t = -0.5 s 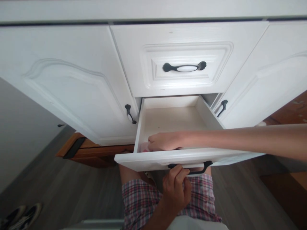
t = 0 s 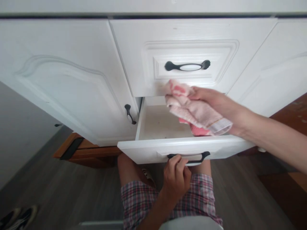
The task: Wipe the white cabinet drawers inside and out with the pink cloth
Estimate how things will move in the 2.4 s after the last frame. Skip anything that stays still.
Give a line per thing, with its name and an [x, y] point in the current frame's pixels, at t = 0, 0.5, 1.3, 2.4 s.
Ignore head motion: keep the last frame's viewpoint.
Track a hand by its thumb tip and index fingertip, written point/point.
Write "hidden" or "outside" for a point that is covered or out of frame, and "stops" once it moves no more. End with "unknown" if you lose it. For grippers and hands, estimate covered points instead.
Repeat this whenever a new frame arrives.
pink cloth: [196, 113] [260, 124] [216, 108] [179, 122]
white drawer with black handle: [177, 137] [179, 119] [176, 110] [176, 110]
left hand: [182, 164]/[186, 159] [177, 132]/[179, 124] [155, 153]/[158, 145] [143, 170]/[148, 168]
right hand: [185, 95]/[173, 99] [259, 126]/[275, 121] [211, 110]/[219, 110] [183, 124]/[182, 121]

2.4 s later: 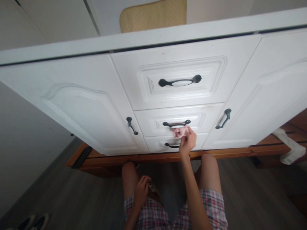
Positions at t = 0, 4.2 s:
pink cloth: [180, 132] [156, 144]
white drawer with black handle: [172, 144] [176, 165]
left hand: [147, 183]/[152, 181] [180, 207]/[184, 197]
right hand: [184, 134]/[183, 132] [158, 148]/[153, 145]

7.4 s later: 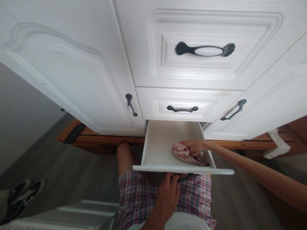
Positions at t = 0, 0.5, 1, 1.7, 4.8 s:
pink cloth: [185, 153] [168, 139] [154, 127] [152, 157] [195, 157]

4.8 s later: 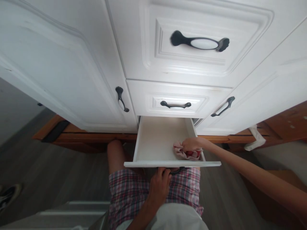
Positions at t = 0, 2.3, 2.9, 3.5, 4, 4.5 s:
pink cloth: [186, 151] [188, 143] [197, 142] [181, 127] [183, 142] [186, 138]
white drawer with black handle: [169, 146] [171, 124] stops
left hand: [168, 174]/[170, 171] [179, 132]/[181, 135] [200, 143]/[199, 140] [177, 127]/[178, 129] [175, 138]/[175, 132] [186, 138]/[187, 138]
right hand: [184, 152]/[187, 151] [184, 145]/[185, 138] unknown

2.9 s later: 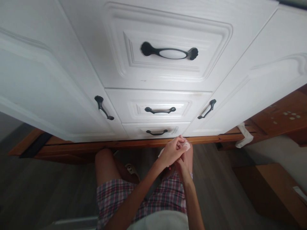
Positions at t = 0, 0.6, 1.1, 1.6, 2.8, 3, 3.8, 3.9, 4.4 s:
pink cloth: [184, 146] [170, 131] [172, 146] [174, 143] [153, 126] [122, 130] [177, 134] [187, 128] [151, 145]
left hand: [187, 147]/[187, 144] [164, 132]/[167, 134] [164, 143]/[164, 138] [174, 143]/[174, 143] [156, 160]/[160, 153] [154, 176]/[155, 164] [128, 171]/[131, 165] [130, 170]/[134, 165] [140, 131]/[147, 124]

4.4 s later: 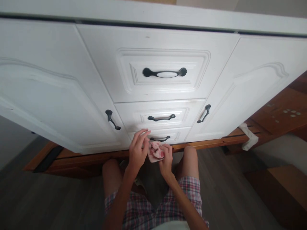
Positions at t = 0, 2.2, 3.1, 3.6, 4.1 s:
pink cloth: [156, 151] hidden [148, 161] [168, 149] [153, 118]
white drawer with black handle: [161, 116] [169, 144] stops
left hand: [145, 138]/[151, 131] [174, 189]/[178, 180] [171, 188]/[179, 179] [171, 190]/[179, 178] [171, 190]/[177, 179]

